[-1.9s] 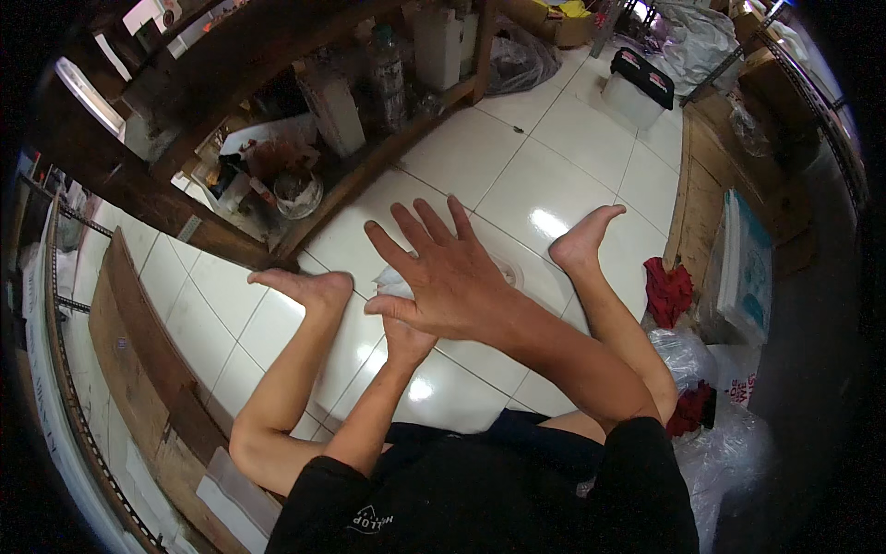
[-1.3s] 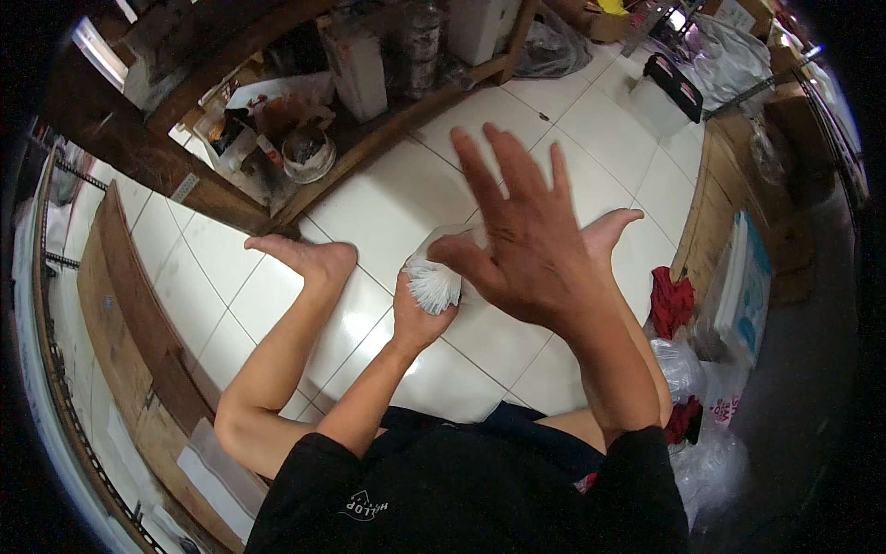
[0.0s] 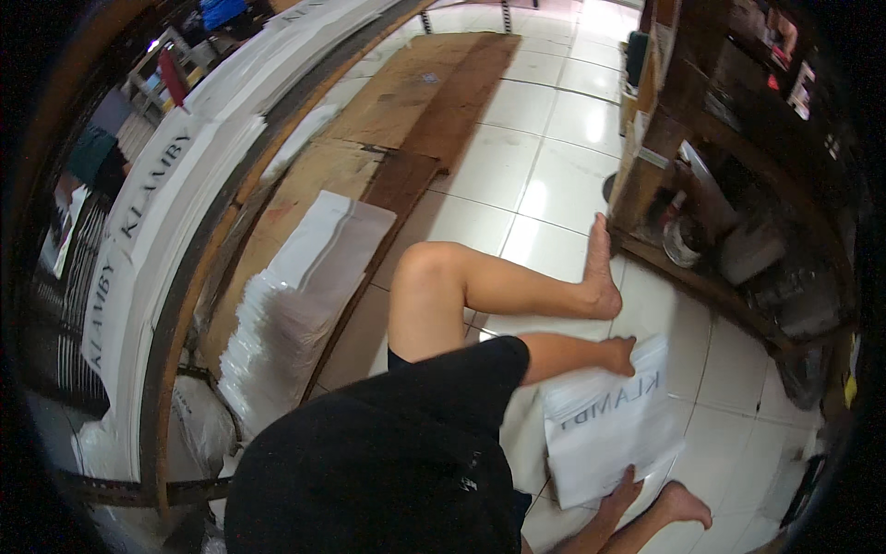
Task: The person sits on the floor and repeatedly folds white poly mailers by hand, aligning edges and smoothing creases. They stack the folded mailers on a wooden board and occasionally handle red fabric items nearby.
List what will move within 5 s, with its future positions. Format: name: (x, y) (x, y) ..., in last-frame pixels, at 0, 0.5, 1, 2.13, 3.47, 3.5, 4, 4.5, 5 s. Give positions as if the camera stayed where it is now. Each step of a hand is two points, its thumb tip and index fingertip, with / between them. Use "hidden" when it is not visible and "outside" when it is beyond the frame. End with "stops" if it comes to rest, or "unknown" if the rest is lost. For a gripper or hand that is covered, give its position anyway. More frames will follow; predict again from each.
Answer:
stack of white KLAMBY poly mailers: (609, 422) (607, 426) (604, 415) (596, 437) (595, 439) (596, 438) (609, 439) stops
left hand: (626, 375)/(630, 340) (610, 386)/(642, 347) (596, 378)/(628, 329) (593, 371)/(626, 324) (594, 369)/(625, 325) (593, 368)/(626, 325) (595, 374)/(637, 339) (586, 457)/(615, 434) (604, 424)/(623, 390)
right hand: (633, 469)/(645, 465) (637, 464)/(660, 466) (595, 446)/(596, 443) (617, 505)/(618, 513) (613, 501)/(619, 512) (613, 499)/(622, 512) (588, 483)/(620, 490) (583, 487)/(616, 489) (643, 464)/(674, 461)

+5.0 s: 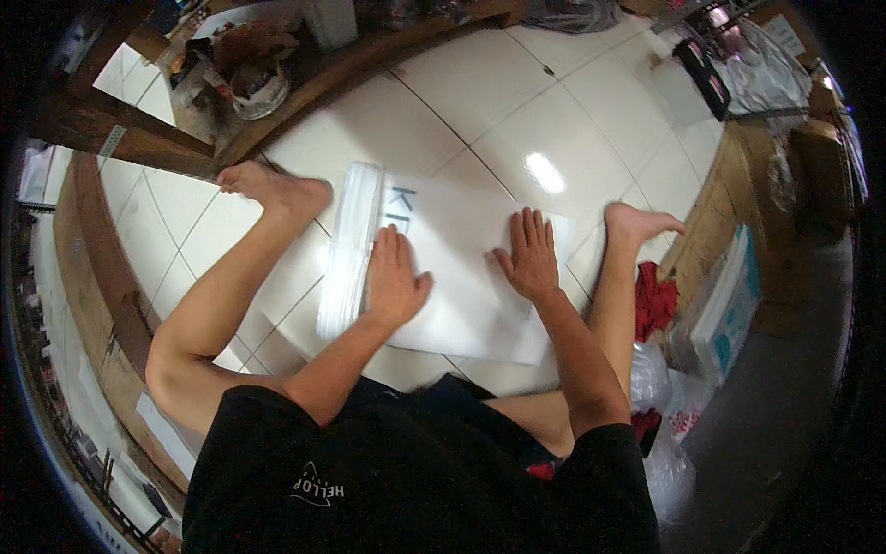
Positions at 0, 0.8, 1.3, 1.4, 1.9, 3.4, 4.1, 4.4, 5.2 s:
stack of white KLAMBY poly mailers: (446, 267) (439, 266) (443, 267) (444, 265) (435, 286) (440, 249) (446, 282) (494, 254) (477, 272)
left hand: (424, 273)/(400, 236) (428, 283)/(414, 267) (391, 299)/(381, 325) (395, 296)/(379, 323) (355, 291)/(368, 284) (262, 241)/(273, 192) (412, 295)/(421, 278) (406, 335)/(415, 301) (404, 331)/(410, 300)
right hand: (499, 249)/(522, 213) (472, 199)/(479, 175) (437, 187)/(435, 162) (440, 187)/(436, 163) (467, 213)/(466, 204) (631, 320)/(651, 267) (517, 325)/(546, 307) (557, 353)/(577, 318) (534, 345)/(554, 315)

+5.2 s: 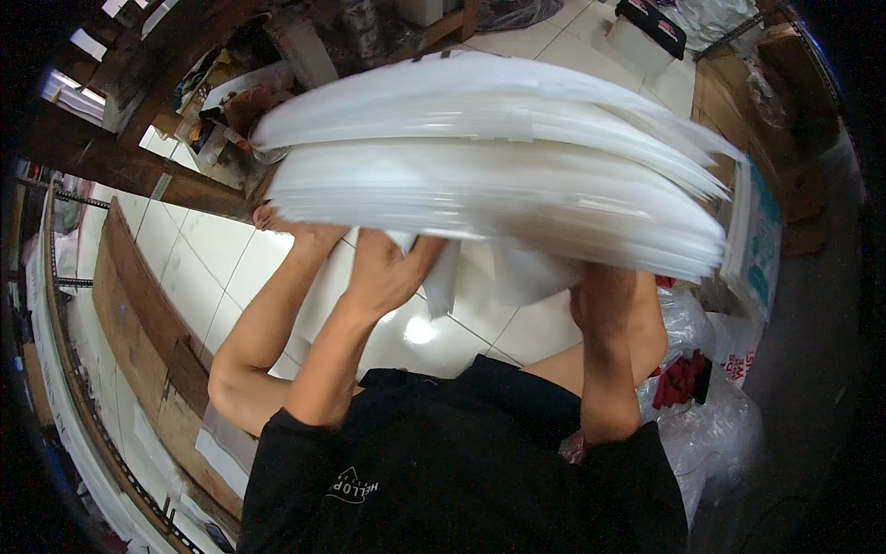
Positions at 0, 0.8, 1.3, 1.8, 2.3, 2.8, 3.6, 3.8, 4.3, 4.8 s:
stack of white KLAMBY poly mailers: (491, 187) (480, 224) (477, 232) (477, 230) (474, 229) stops
left hand: (441, 242)/(442, 217) (426, 270)/(429, 254) (417, 206)/(405, 207) (428, 327)/(412, 279) (419, 322)/(410, 287) (420, 322)/(406, 292) (459, 329)/(463, 284) (461, 328)/(467, 284) (445, 327)/(444, 282) (476, 307)/(469, 266)
right hand: (565, 254)/(574, 224) (564, 270)/(574, 250) (525, 189)/(546, 194) (527, 190)/(549, 187) (528, 327)/(536, 293) (534, 324)/(536, 299) (512, 317)/(516, 291) (473, 298)/(480, 268) (493, 303)/(512, 266) (508, 290)/(525, 256)

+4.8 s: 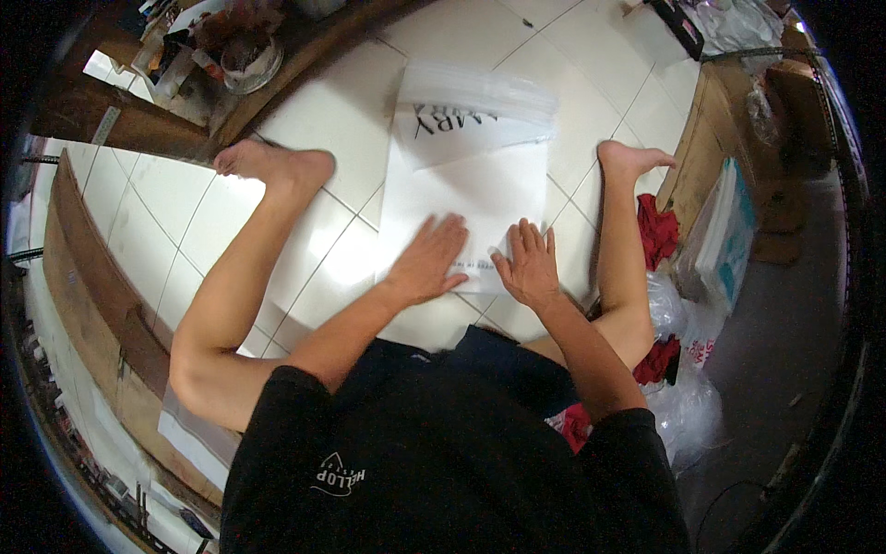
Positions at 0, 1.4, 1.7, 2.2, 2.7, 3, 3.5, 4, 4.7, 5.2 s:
left hand: (466, 277)/(460, 231) (473, 294)/(475, 258) (472, 284)/(473, 245) (454, 290)/(456, 272) (448, 283)/(449, 273) (452, 272)/(451, 264) (445, 278)/(453, 260) (450, 253)/(448, 244) (449, 243)/(443, 236) (446, 272)/(453, 258)
right hand: (498, 260)/(518, 226) (419, 138)/(397, 113) (425, 155)/(416, 130) (482, 298)/(471, 297) (483, 274)/(471, 272) (483, 271)/(467, 272) (477, 250)/(481, 248) (480, 248)/(475, 244) (472, 252)/(472, 251) (477, 254)/(478, 251)

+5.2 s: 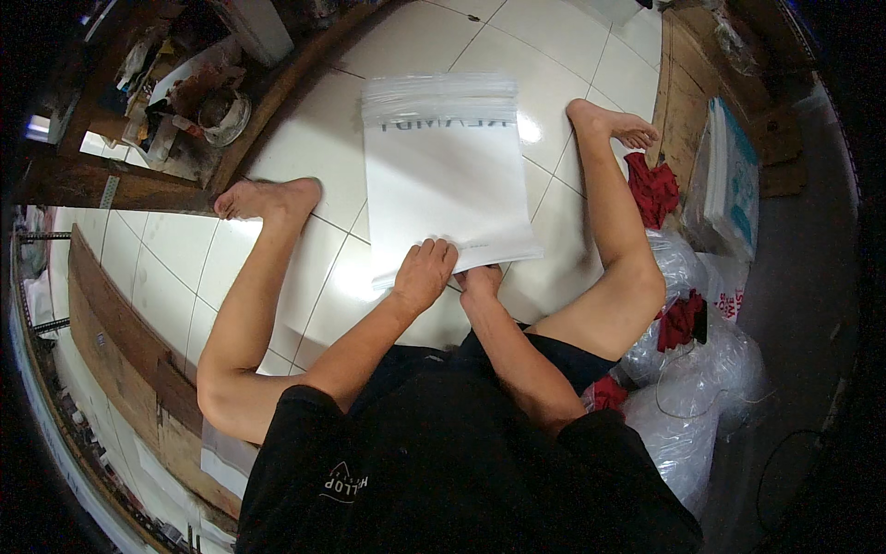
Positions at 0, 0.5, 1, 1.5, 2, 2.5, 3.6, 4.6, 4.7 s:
stack of white KLAMBY poly mailers: (446, 177) (446, 176) (445, 177) (444, 188) (442, 185) (444, 183) (423, 161) (432, 166) (433, 166)
left hand: (444, 269)/(447, 254) (447, 263)/(447, 254) (448, 272)/(449, 257) (452, 142)/(462, 93) (448, 118)/(455, 88) (449, 114)/(457, 89) (386, 78)/(383, 51) (422, 83)/(424, 65) (423, 84)/(424, 65)
right hand: (472, 247)/(474, 244) (473, 247)/(475, 247) (469, 243)/(466, 242) (468, 268)/(469, 267) (467, 288)/(466, 289) (467, 287)/(464, 288) (446, 253)/(440, 260) (455, 240)/(452, 244) (455, 240)/(452, 244)

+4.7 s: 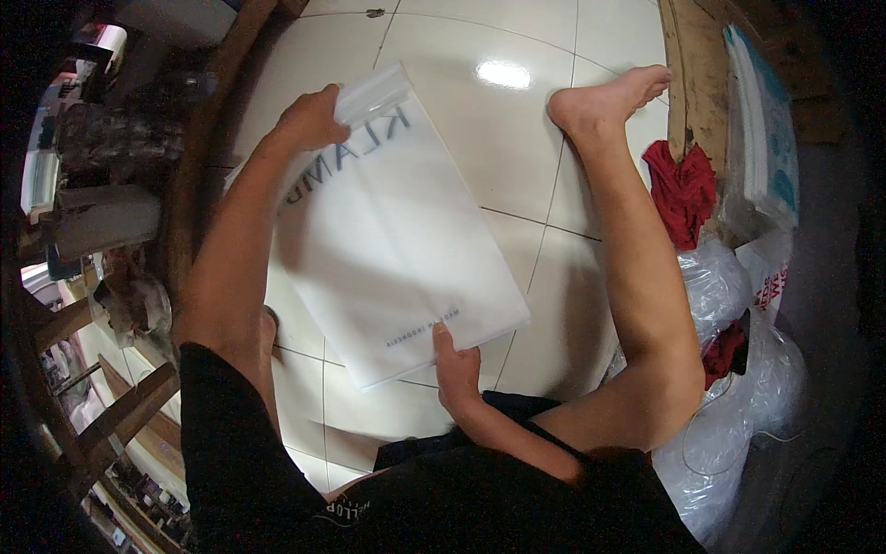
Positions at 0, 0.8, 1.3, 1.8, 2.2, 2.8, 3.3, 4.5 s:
stack of white KLAMBY poly mailers: (390, 233) (388, 255) (366, 270) (369, 265) (318, 249) (351, 276) (412, 296) (367, 325)
left hand: (338, 133)/(334, 102) (295, 167)/(292, 147) (267, 238)/(261, 218) (261, 235)/(264, 217) (226, 309)/(196, 294) (235, 292)/(214, 281) (282, 320)/(285, 306) (277, 365)/(266, 357)
right hand: (437, 328)/(437, 324) (456, 311)/(464, 304) (486, 261)/(506, 251) (477, 242)/(482, 233) (536, 285)/(555, 258) (524, 245)/(543, 202) (500, 207)/(512, 183) (514, 301)/(522, 279)

